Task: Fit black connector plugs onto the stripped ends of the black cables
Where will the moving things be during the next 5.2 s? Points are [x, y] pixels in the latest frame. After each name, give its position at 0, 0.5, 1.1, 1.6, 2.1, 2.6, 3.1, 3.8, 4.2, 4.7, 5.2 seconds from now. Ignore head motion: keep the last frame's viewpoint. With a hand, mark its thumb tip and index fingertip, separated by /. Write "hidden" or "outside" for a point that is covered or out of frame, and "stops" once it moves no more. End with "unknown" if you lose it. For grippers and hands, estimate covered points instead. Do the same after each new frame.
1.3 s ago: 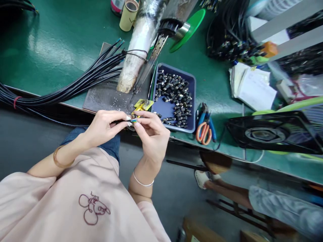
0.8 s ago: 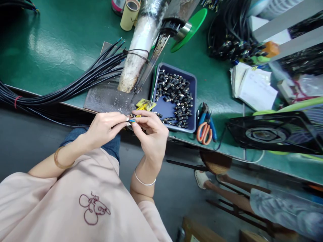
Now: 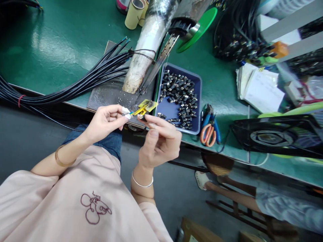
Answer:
black cable with stripped end: [71, 128] [72, 125] [73, 126] [72, 125] [73, 123] [74, 120] [75, 121] [74, 119] [73, 120] [73, 118] [71, 127]
thin silver solder wire: [159, 93] [159, 91] [158, 91] [158, 89] [160, 85] [162, 80] [161, 83] [166, 91] [157, 87] [163, 89] [160, 92]
left hand: [136, 119]/[129, 117] [133, 124]/[127, 122] [134, 115]/[127, 114] [133, 114]/[128, 118] [132, 109]/[128, 115] [131, 107]/[130, 111] [130, 110]/[127, 115] [134, 120]/[131, 122] [133, 123]/[132, 125] [124, 125]/[123, 132] [134, 125]/[129, 125]
right hand: [150, 129]/[147, 125] [136, 122]/[136, 125] [135, 126]/[136, 125] [137, 117]/[137, 120] [138, 114]/[136, 117] [138, 108]/[135, 111] [138, 114]/[136, 116] [162, 120]/[158, 119] [136, 122]/[135, 124] [133, 128]/[129, 130] [148, 124]/[146, 119]

